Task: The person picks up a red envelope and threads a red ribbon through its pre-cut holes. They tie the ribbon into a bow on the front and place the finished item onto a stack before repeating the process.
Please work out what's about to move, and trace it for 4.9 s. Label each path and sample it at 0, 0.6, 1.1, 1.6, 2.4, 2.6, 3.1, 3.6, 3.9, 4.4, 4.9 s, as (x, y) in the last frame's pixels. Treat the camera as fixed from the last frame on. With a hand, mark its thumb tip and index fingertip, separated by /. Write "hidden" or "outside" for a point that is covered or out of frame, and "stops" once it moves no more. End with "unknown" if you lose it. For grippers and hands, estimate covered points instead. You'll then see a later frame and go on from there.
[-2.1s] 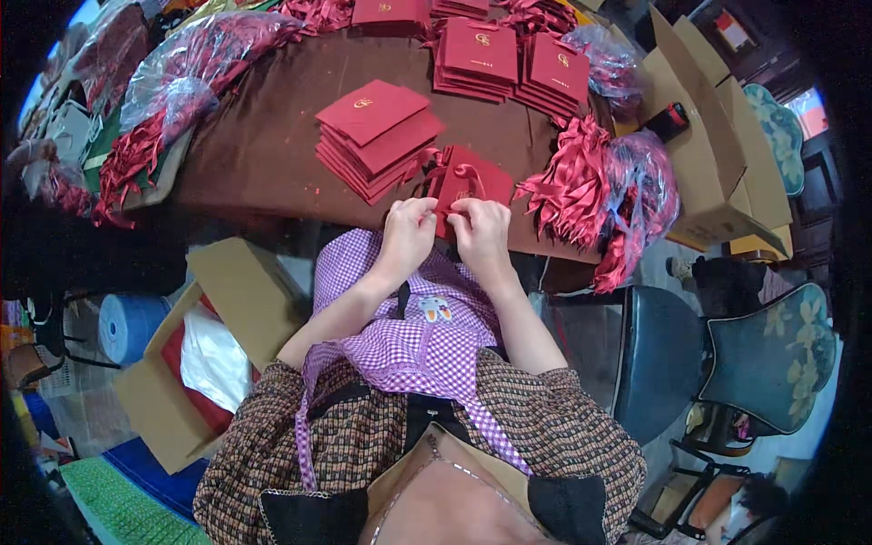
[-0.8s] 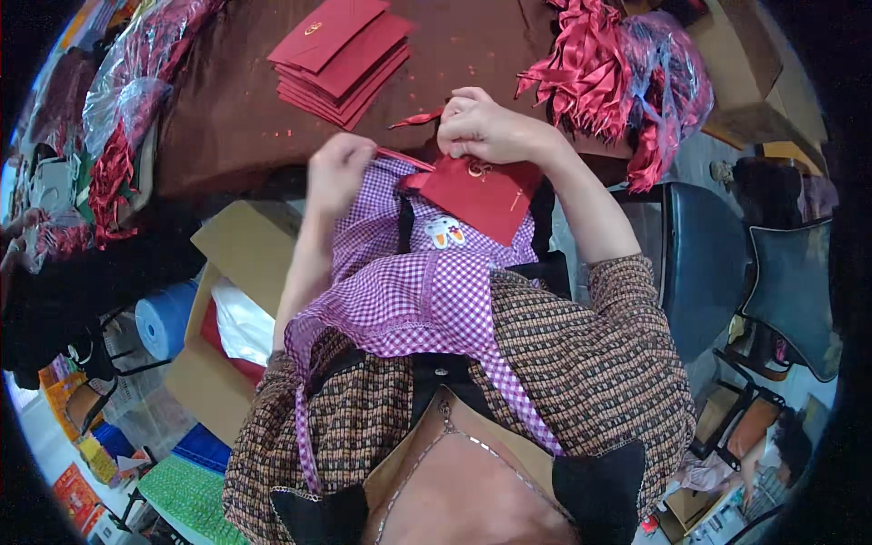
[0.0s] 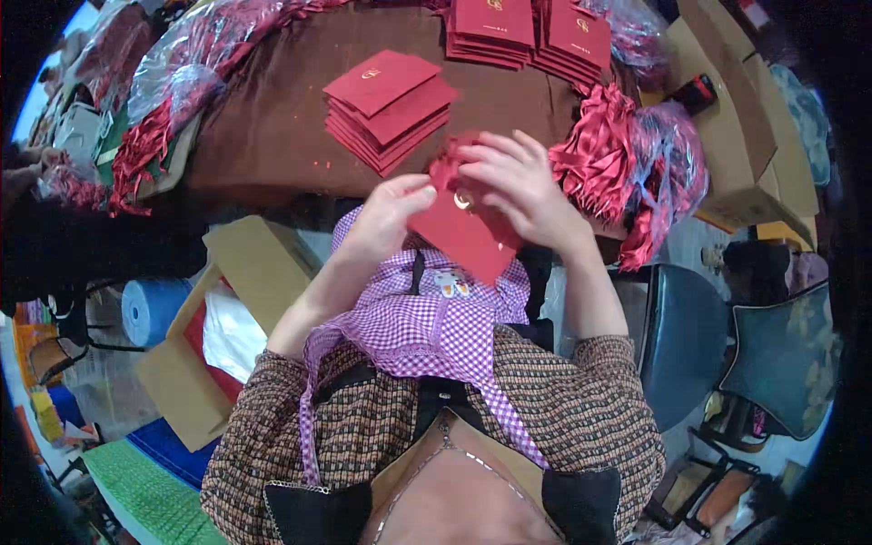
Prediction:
red paper gift bag with gold logo: (467, 225) (489, 177) outside (386, 40) (378, 39) (378, 39) (381, 38) (411, 47) (413, 49) (416, 42) (410, 41)
stack of flat red paper bags: (388, 113) (388, 113) (397, 119) (376, 141) (365, 136) (362, 140) (327, 147) (339, 142) (339, 140) (346, 137) (338, 135)
red satin ribbon: (441, 168) (450, 153) outside (361, 22) (348, 24) (348, 24) (344, 24) (379, 21) (379, 22) (389, 15) (403, 17)
left hand: (434, 189)/(449, 181) (419, 171)/(425, 167) (433, 65)/(420, 39) (423, 129)/(411, 96) (376, 117)/(358, 69) (344, 140)/(325, 99) (332, 159)/(308, 125) (351, 154)/(330, 116) (353, 151)/(336, 115) (361, 148)/(344, 110) (364, 139)/(335, 103)
right hand: (486, 195)/(472, 167) (546, 163)/(534, 144) outside (413, 35)/(416, 34) (432, 90)/(443, 85) (406, 105)/(425, 92) (335, 76)/(338, 67) (361, 57)/(360, 38) (356, 53)/(363, 34) (371, 38)/(383, 21) (396, 106)/(404, 101)

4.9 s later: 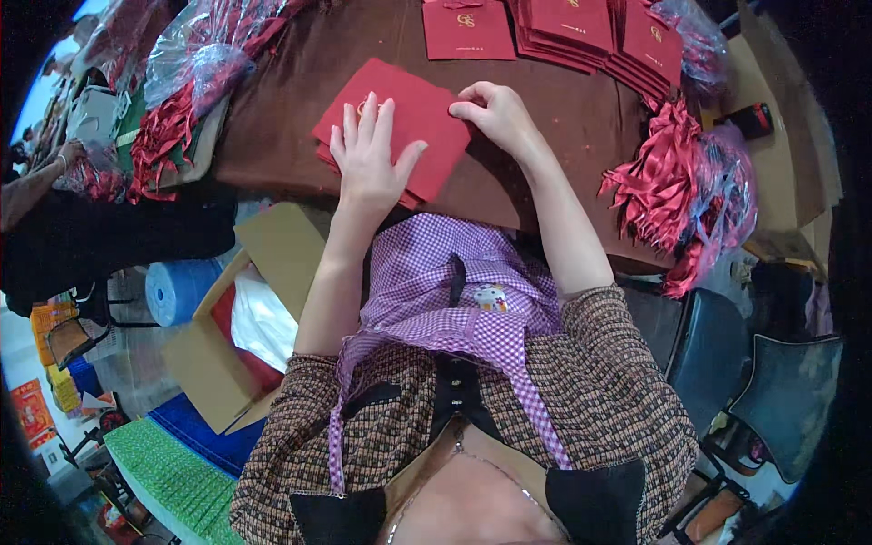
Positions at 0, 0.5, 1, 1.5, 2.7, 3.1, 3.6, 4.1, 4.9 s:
stack of flat red paper bags: (390, 139) (398, 165) (403, 141) stops
red paper gift bag with gold logo: (392, 123) (412, 120) (343, 97) (438, 154) (532, 194) (533, 198) (535, 193) (537, 191) (532, 178)
red paper gift bag with gold logo: hidden (432, 138) (427, 126) (419, 121) stops
red satin ribbon: hidden hidden hidden hidden hidden (607, 178) (608, 178) (572, 153) (616, 174)
left hand: (419, 145)/(386, 102) (365, 112)/(338, 95) (286, 99)/(288, 99) (384, 128)/(386, 99) (507, 171)/(491, 148) (504, 171)/(492, 157) (508, 168)/(507, 154) (513, 164)/(512, 149) (503, 153)/(502, 138)
right hand: (455, 108)/(461, 101) (473, 95)/(468, 94) (466, 83)/(462, 84) (507, 110)/(515, 98) (614, 173)/(618, 166) (617, 164)/(616, 154) (614, 159)/(614, 148) (585, 154)/(590, 146) (551, 154)/(552, 144)

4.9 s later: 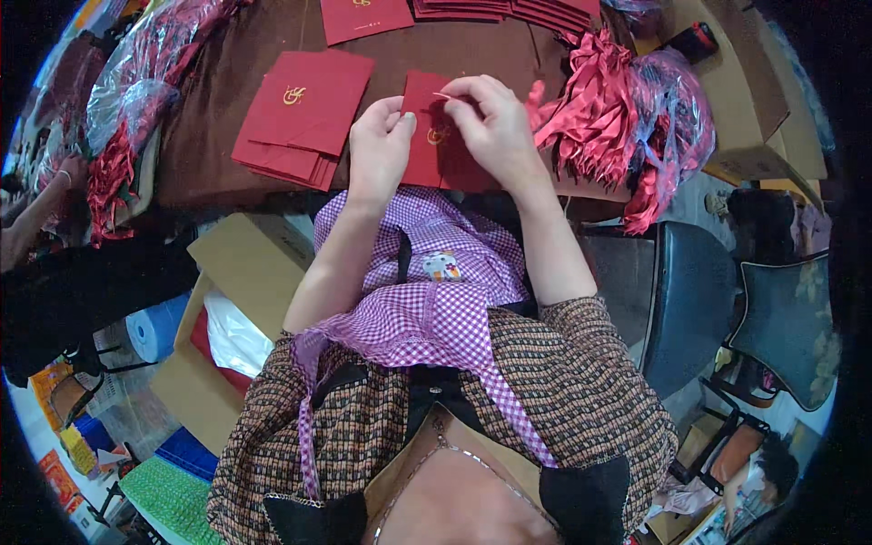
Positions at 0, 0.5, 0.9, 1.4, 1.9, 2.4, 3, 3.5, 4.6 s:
red paper gift bag with gold logo: (447, 134) (446, 134) (448, 138) (452, 143) (455, 152) (460, 153) (469, 165) (481, 164) (451, 152)
red satin ribbon: (531, 106) (523, 104) (524, 105) (528, 111) (527, 112) (532, 110) (451, 122) (431, 106) (461, 115)
left hand: (410, 114)/(409, 101) (414, 119)/(411, 103) (421, 124)/(415, 104) (423, 128)/(420, 105) (430, 136)/(430, 114) (429, 128)/(432, 113) (402, 118)/(408, 120) (347, 91)/(356, 92) (404, 135)/(390, 135)
right hand: (455, 102)/(454, 92) (439, 110)/(446, 109) (438, 113)/(450, 113) (442, 118)/(451, 118) (443, 125)/(454, 126) (452, 130)/(461, 128) (481, 108)/(481, 101) (490, 108)/(488, 107) (516, 140)/(522, 131)

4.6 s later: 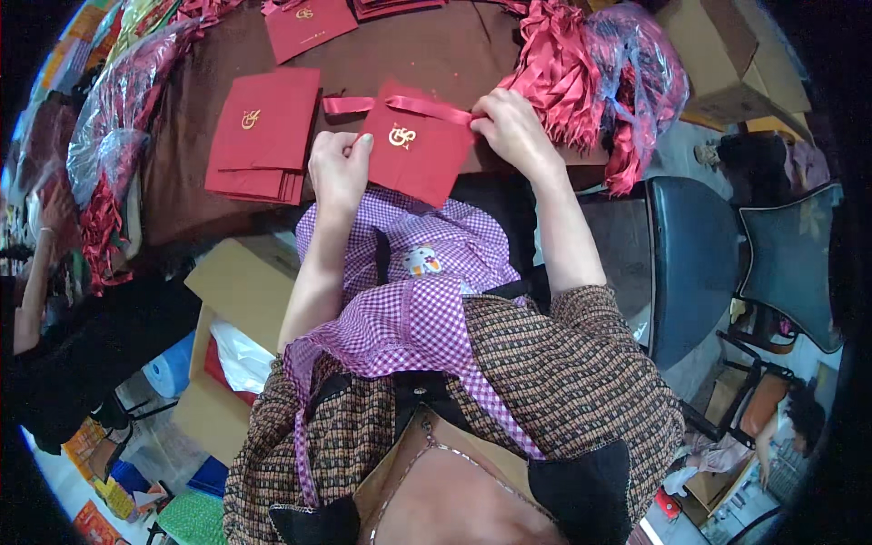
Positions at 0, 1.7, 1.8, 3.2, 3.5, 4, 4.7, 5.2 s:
red paper gift bag with gold logo: (416, 144) (408, 106) (406, 106) (413, 104) (422, 104) (425, 102) (432, 100) (437, 101)
red satin ribbon: (420, 106) (396, 86) (397, 86) (409, 86) (416, 84) (418, 78) (394, 83) (412, 78)
left hand: (366, 137)/(353, 140) (369, 134)/(376, 125) (370, 133)/(376, 123) (383, 140)/(383, 126) (385, 136)/(386, 123) (387, 133)/(390, 117) (390, 133)/(390, 120) (400, 139)/(408, 123)
right hand: (478, 121)/(483, 111) (405, 135)/(403, 125) (401, 137)/(402, 128) (406, 139)/(411, 135) (408, 134)/(416, 133) (410, 130)/(419, 129) (409, 137)/(418, 136) (426, 136)/(434, 134)

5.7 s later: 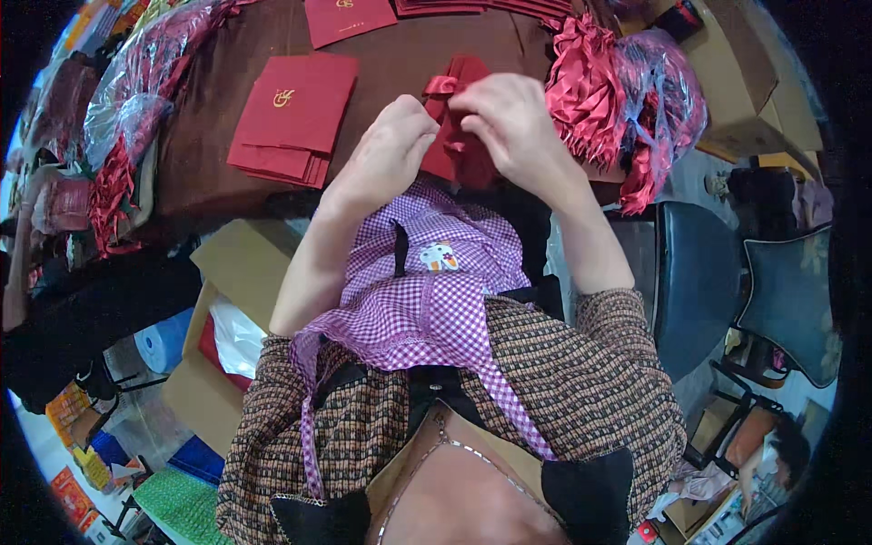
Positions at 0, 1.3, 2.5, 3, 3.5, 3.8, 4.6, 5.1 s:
red paper gift bag with gold logo: (461, 125) (439, 218) (434, 146) (433, 148) (431, 155) (430, 155) (435, 155) (439, 154)
red satin ribbon: (443, 89) (420, 144) (379, 99) (378, 105) (384, 105) (383, 104) (391, 103) (395, 103)
red satin ribbon: hidden hidden (514, 134) (521, 88) (510, 101) stops
left hand: (428, 134)/(431, 130) (404, 157)/(412, 137) (389, 131)/(376, 113) (395, 132)/(392, 118) (400, 136)/(397, 117) (400, 137)/(395, 114) (409, 127)/(414, 111) (408, 123)/(412, 115)
right hand: (468, 125)/(461, 111) (455, 167)/(452, 171) (526, 118)/(524, 110) (452, 112)/(444, 96) (428, 120)/(427, 113) stops

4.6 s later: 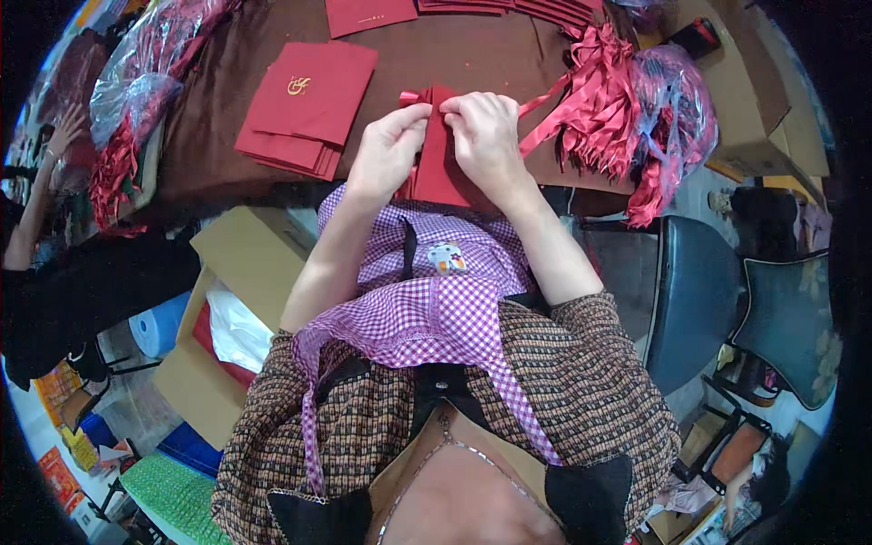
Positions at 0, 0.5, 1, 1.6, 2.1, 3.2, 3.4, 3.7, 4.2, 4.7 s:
red paper gift bag with gold logo: (450, 154) (453, 153) (456, 160) (498, 154) (487, 148) (468, 140) (468, 133) (470, 132) (465, 133) (462, 125)
red satin ribbon: (409, 98) (412, 98) (406, 100) (445, 95) (427, 93) (415, 75) (415, 71) (421, 64) (407, 68) (406, 67)
red satin ribbon: (534, 104) (530, 101) (458, 121) (436, 110) (437, 115) (490, 104) (470, 99) stops
left hand: (426, 123)/(431, 108) (423, 120)/(427, 111) (420, 124)/(420, 120) (368, 110)/(372, 104) (443, 159)/(432, 152) (416, 138)/(412, 130) (415, 134)/(411, 127) (414, 127)/(413, 117) (411, 130)/(418, 124) (412, 130)/(419, 121)
right hand: (452, 119)/(448, 111) (447, 119)/(444, 107) (461, 106)/(457, 99) (501, 95)/(496, 93) (488, 93)/(482, 87) (543, 60)/(541, 47) (504, 94)/(502, 82) (457, 132)/(460, 124) (451, 133)/(455, 129) (440, 132)/(444, 131)

